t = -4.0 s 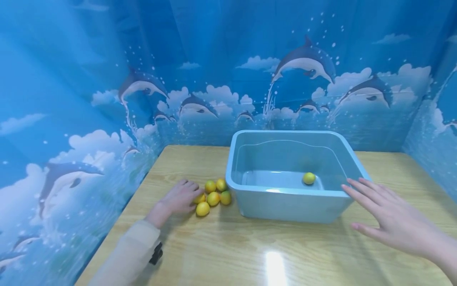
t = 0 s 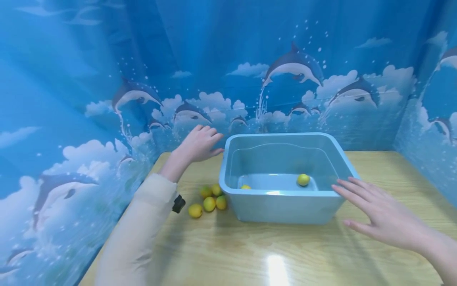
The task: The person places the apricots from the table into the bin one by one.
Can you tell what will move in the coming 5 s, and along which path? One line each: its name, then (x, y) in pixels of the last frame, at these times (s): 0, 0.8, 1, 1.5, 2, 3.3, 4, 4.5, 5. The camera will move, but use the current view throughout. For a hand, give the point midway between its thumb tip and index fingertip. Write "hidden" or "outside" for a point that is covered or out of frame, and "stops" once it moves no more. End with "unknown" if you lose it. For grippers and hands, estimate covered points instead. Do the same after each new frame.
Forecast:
yellow apricot: (206, 192) (206, 192) (206, 192) (206, 192) (206, 192) (202, 188) (196, 170) (203, 157) (214, 144)
left hand: (222, 146) (202, 173) (201, 178) (203, 184) (205, 190) (202, 190) (195, 172) (202, 158) (212, 145)

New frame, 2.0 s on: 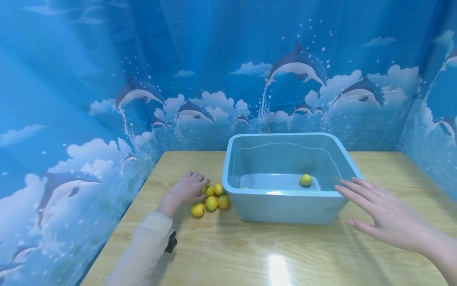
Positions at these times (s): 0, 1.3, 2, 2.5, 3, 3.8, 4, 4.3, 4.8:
yellow apricot: (209, 191) (204, 188) (199, 169) (206, 156) (218, 144) (237, 135) (242, 135) (245, 133) (255, 179)
left hand: (207, 189) (204, 190) (198, 171) (205, 158) (215, 144) (231, 138) (235, 138) stops

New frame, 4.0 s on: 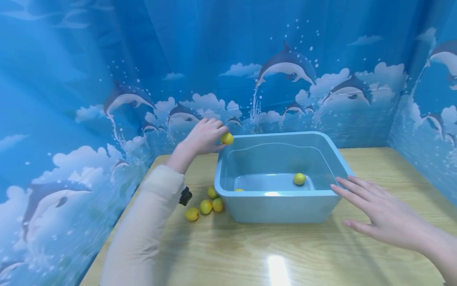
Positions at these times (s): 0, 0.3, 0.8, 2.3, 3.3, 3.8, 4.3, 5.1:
yellow apricot: (227, 139) (230, 137) (239, 186) stops
yellow apricot: (192, 214) (192, 214) (192, 214) (192, 214) (191, 213) (191, 214) (188, 203) (190, 176)
left hand: (226, 140) (229, 139) (229, 139) (194, 184) (192, 213) (192, 216) (189, 205) (191, 179)

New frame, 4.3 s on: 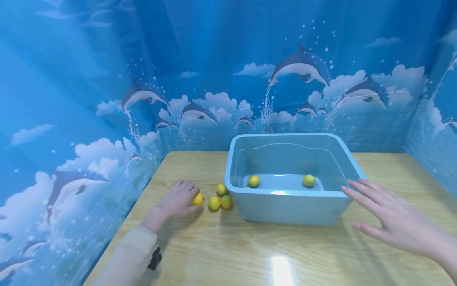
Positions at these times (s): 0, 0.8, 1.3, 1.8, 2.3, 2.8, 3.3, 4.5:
yellow apricot: (198, 199) (201, 173) (208, 158) (217, 147) (227, 140) (240, 140) (246, 138) (273, 185)
left hand: (199, 201) (202, 175) (209, 161) (217, 149) (228, 143) (239, 144) (245, 142) (218, 164)

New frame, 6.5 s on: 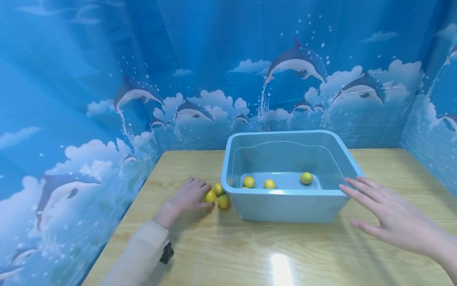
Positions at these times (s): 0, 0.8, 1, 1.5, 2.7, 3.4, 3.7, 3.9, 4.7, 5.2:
yellow apricot: (210, 196) (202, 180) (203, 175) (205, 161) (225, 138) (236, 139) (305, 184) stops
left hand: (211, 197) (204, 182) (203, 177) (206, 163) (226, 140) (236, 142) (237, 140) (231, 142) (206, 168) (210, 187)

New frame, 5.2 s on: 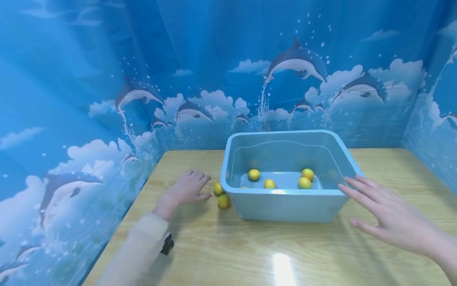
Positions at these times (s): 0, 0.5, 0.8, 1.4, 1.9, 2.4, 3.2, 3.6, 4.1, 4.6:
greenish-yellow apricot: (224, 201) (224, 201) (224, 201) (221, 206) (211, 203) (206, 192) (204, 165) (209, 157) (216, 144) (227, 142)
left hand: (210, 187) (219, 202) (220, 205) (223, 206) (216, 204) (209, 193) (205, 167) (211, 159) (217, 146) (229, 145)

